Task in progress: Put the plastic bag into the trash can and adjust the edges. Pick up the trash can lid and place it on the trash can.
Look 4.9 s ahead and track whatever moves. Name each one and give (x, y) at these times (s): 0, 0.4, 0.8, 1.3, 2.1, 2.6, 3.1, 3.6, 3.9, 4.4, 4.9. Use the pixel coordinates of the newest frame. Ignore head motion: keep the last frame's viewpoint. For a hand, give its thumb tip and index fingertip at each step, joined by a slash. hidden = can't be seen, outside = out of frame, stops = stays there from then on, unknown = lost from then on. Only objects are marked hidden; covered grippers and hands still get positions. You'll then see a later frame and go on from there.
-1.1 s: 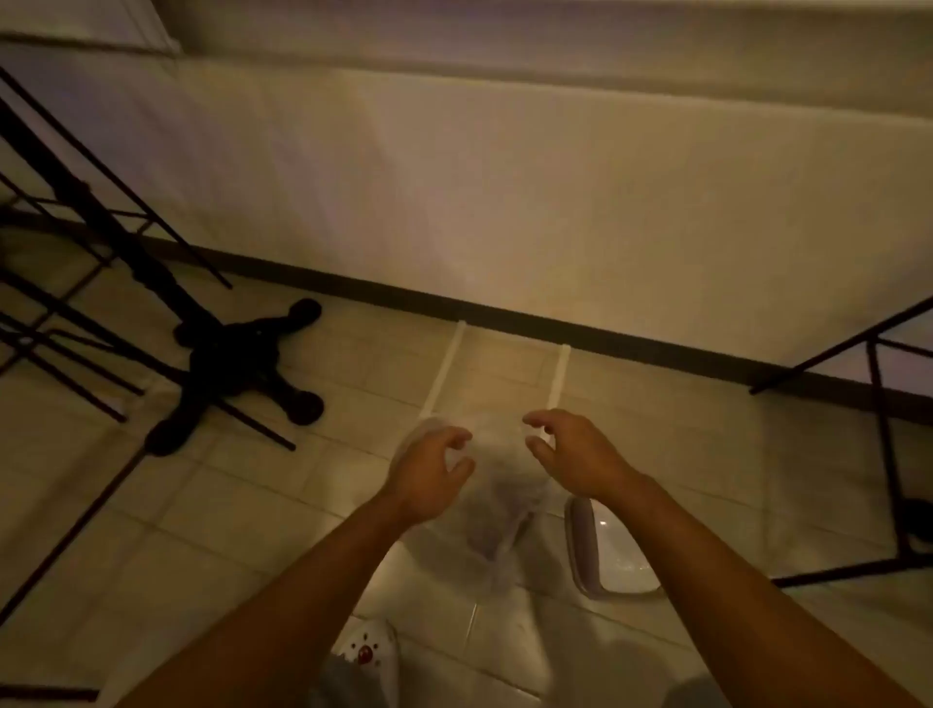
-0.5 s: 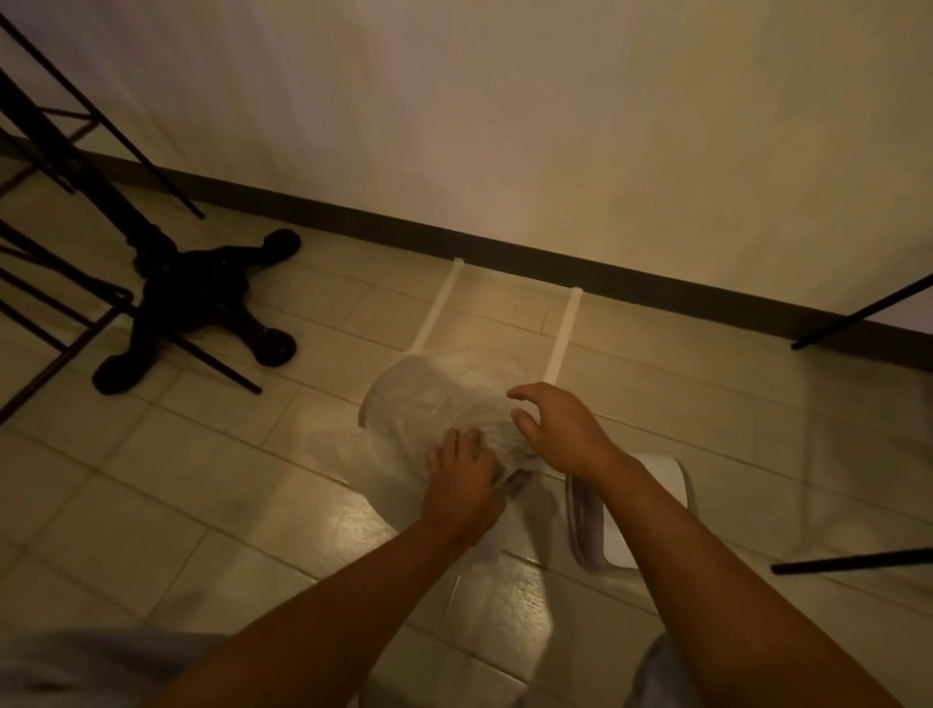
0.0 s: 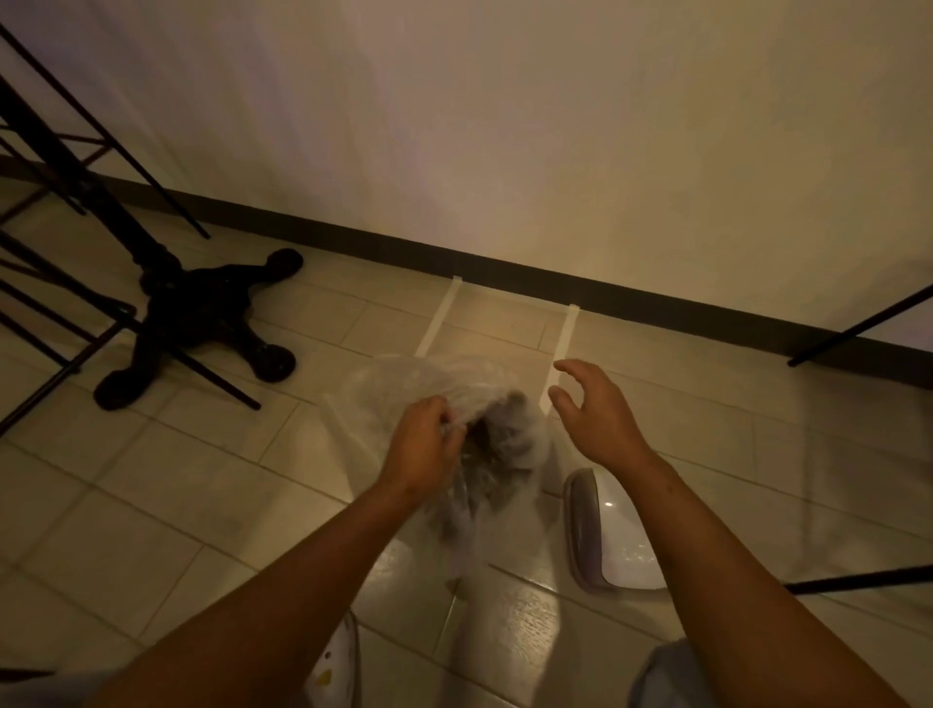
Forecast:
clear plastic bag: (440, 438) (451, 417) (461, 421) (459, 419) (476, 425) stops
white and beige swing lid: (618, 531) (618, 531) (618, 531) (618, 531) (618, 531) (637, 531) (689, 462) (569, 284) (472, 355) (463, 369) (462, 366)
left hand: (459, 426)/(455, 430) (386, 388)/(387, 400) (393, 385)/(406, 394) (441, 413)/(438, 384) (599, 448)/(600, 418) (613, 520)/(587, 478) (672, 460)/(632, 403) (533, 264)/(487, 216) (432, 332)/(400, 297) (412, 352)/(402, 324) (405, 352)/(402, 330)
right hand: (554, 389)/(555, 364) (532, 375)/(538, 366) (535, 386)/(526, 386) (482, 433)/(477, 413) (634, 428)/(635, 384) (662, 521)/(680, 481) (722, 434)/(742, 404) (617, 233)/(632, 197) (509, 299)/(525, 269) (500, 333)/(514, 306) (502, 343)/(527, 313)

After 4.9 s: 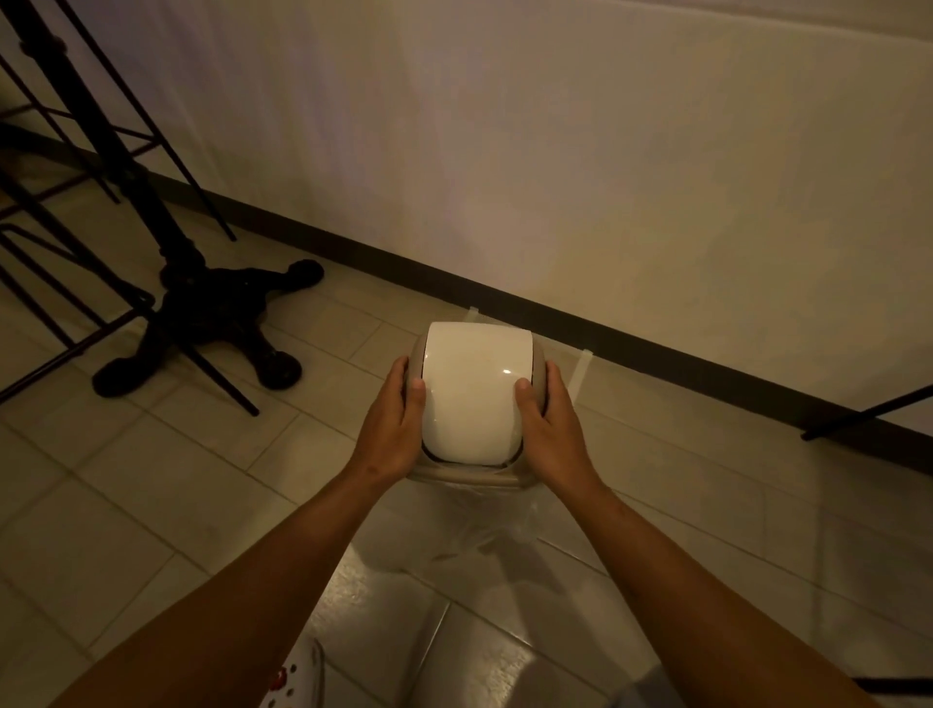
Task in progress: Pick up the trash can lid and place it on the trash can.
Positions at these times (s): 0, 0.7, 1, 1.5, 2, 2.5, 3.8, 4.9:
clear plastic bag: (452, 523) (452, 523) (465, 527) (487, 461) (491, 374) (489, 367) (479, 361) (492, 354)
white and beige swing lid: (477, 397) (473, 409) (470, 410) (497, 356) (530, 279) (524, 274) stops
small beige trash can: (469, 496) (468, 505) (466, 510) (490, 448) (508, 364) (502, 355) (502, 355) (503, 344)
left hand: (421, 375)/(420, 352) (413, 393)/(409, 366) (420, 449)/(403, 424) (451, 381)/(444, 374) (475, 292)/(477, 287) (474, 296)/(458, 273) (450, 357)/(455, 357) (463, 295)/(468, 296)
right hand: (521, 378)/(549, 352) (551, 400)/(556, 379) (548, 427)/(534, 430) (568, 390)/(540, 391) (583, 309)/(563, 316) (576, 291)/(583, 294) (530, 346)/(575, 313) (541, 335)/(571, 305)

